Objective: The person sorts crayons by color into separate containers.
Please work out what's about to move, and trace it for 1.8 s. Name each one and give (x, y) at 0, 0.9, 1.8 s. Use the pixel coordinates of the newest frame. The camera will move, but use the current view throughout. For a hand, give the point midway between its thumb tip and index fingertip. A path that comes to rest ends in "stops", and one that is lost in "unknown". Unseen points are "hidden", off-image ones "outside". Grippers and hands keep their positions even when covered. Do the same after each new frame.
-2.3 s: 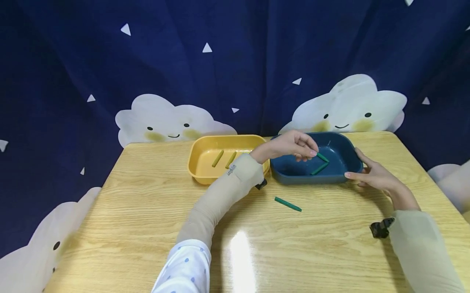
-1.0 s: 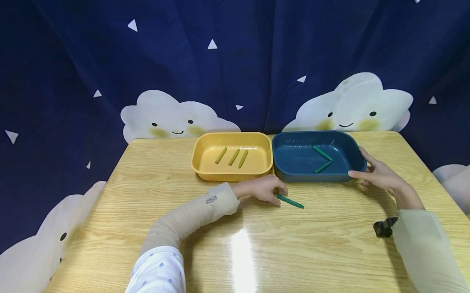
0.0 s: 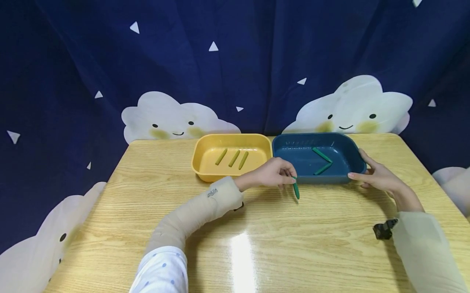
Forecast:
green crayon: (296, 188) (316, 147) (328, 122)
left hand: (297, 181) (316, 136) (325, 112)

